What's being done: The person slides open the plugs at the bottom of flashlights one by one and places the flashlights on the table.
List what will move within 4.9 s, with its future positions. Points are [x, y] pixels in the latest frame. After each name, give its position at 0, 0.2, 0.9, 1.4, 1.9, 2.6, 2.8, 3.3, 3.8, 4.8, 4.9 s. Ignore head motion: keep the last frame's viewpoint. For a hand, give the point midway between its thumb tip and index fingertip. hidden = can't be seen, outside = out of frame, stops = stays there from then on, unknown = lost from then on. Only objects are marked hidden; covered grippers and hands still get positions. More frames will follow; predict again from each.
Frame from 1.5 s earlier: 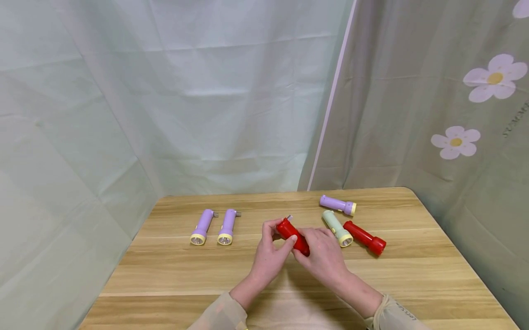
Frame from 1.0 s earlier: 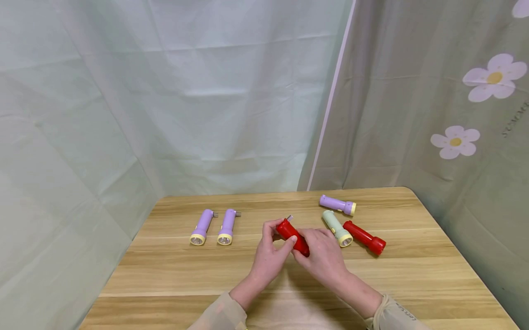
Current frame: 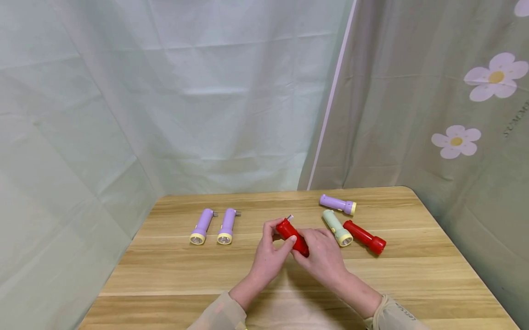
red flashlight: [293, 237] [294, 237] [294, 237] [294, 237] [294, 236] [295, 235] [294, 234] [294, 233] [292, 232] [274, 227] [271, 228]
left hand: [281, 230] [281, 229] [281, 229] [281, 229] [282, 228] [279, 227] [280, 229] [285, 231] [282, 229] [265, 222] [263, 222]
right hand: [286, 242] [286, 243] [286, 243] [287, 242] [287, 241] [287, 239] [287, 239] [288, 237] [286, 236] [304, 238] [308, 238]

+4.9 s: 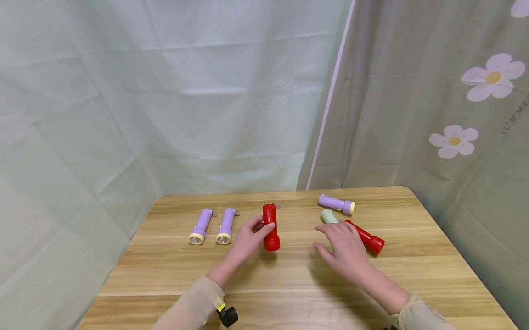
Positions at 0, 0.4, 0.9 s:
left hand: [262, 222] [251, 217] unknown
right hand: [307, 238] [319, 237] unknown

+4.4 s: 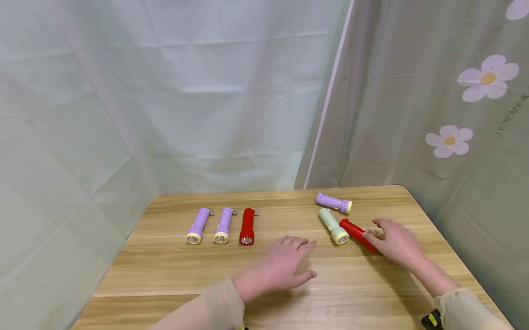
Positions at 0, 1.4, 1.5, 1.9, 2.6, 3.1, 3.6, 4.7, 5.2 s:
red flashlight: [360, 236] [359, 234] [359, 234] [358, 233] [366, 228] [364, 224] [350, 222] [322, 227] [314, 229]
left hand: [308, 257] [333, 284] [333, 284] unknown
right hand: [359, 228] [350, 238] [350, 239] [350, 241] [359, 237] [357, 230] [342, 227] [312, 232] [303, 233]

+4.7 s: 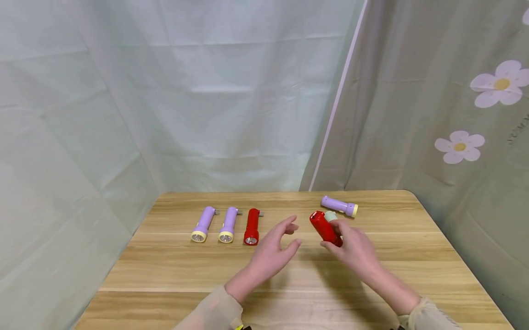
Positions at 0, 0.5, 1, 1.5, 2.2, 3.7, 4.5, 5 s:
red flashlight: [327, 230] [319, 231] [312, 230] [307, 230] [305, 231] stops
right hand: [317, 235] [308, 235] [300, 236] [297, 237] [295, 236] stops

